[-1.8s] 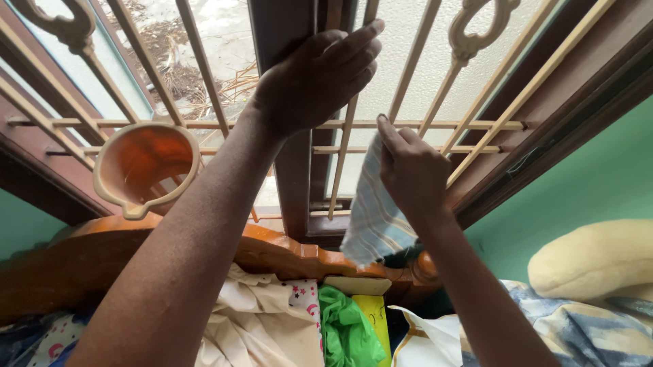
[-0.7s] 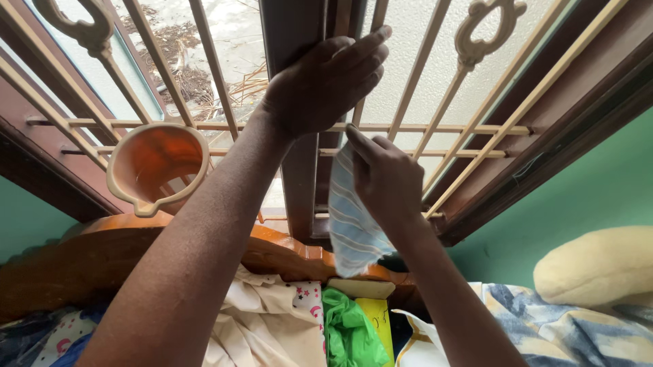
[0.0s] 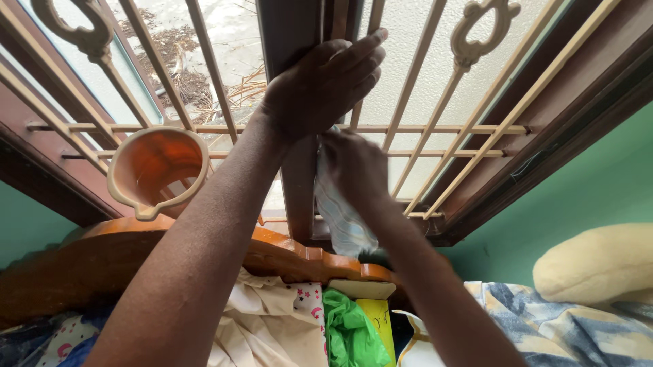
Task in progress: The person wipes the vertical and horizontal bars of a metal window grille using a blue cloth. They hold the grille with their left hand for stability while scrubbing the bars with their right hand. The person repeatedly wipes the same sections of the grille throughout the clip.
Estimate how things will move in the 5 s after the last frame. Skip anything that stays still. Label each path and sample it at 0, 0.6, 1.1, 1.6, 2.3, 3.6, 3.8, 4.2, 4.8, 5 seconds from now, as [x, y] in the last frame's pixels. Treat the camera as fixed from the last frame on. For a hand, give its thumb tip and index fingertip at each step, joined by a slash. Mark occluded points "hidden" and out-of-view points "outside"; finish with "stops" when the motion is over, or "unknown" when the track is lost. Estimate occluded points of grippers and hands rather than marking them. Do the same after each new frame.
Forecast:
blue striped cloth: [339, 207] [328, 208] [354, 214] [335, 209] [319, 199] [317, 197] [317, 202] [325, 210] [384, 278] [426, 299]
right hand: [322, 144]/[320, 133] [338, 153]/[336, 124] [340, 132]/[345, 128] [339, 141]/[342, 136] [341, 152]/[328, 150] [330, 145]/[318, 144] [328, 150]/[319, 143] [355, 180]/[345, 165] [412, 269]/[410, 262] [453, 281]/[451, 274]

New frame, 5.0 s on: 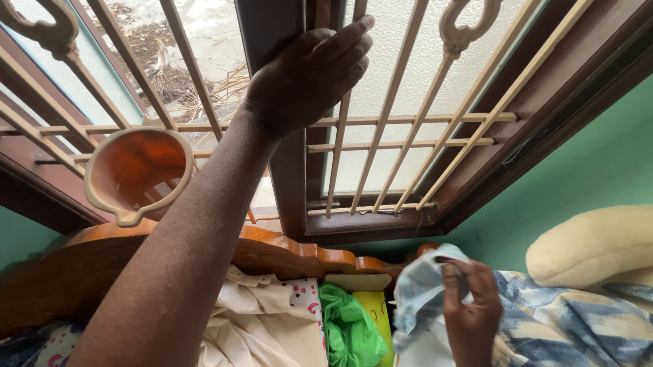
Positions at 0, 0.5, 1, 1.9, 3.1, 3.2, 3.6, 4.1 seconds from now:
blue striped cloth: [422, 291] [401, 306] [376, 252] [325, 191] [325, 180] stops
right hand: [448, 271]/[446, 263] [424, 268]/[416, 260] [386, 225]/[396, 201] [365, 140]/[365, 137] [364, 129]/[364, 124] [363, 134]/[365, 127] [352, 136]/[354, 129] [358, 138]/[360, 131]

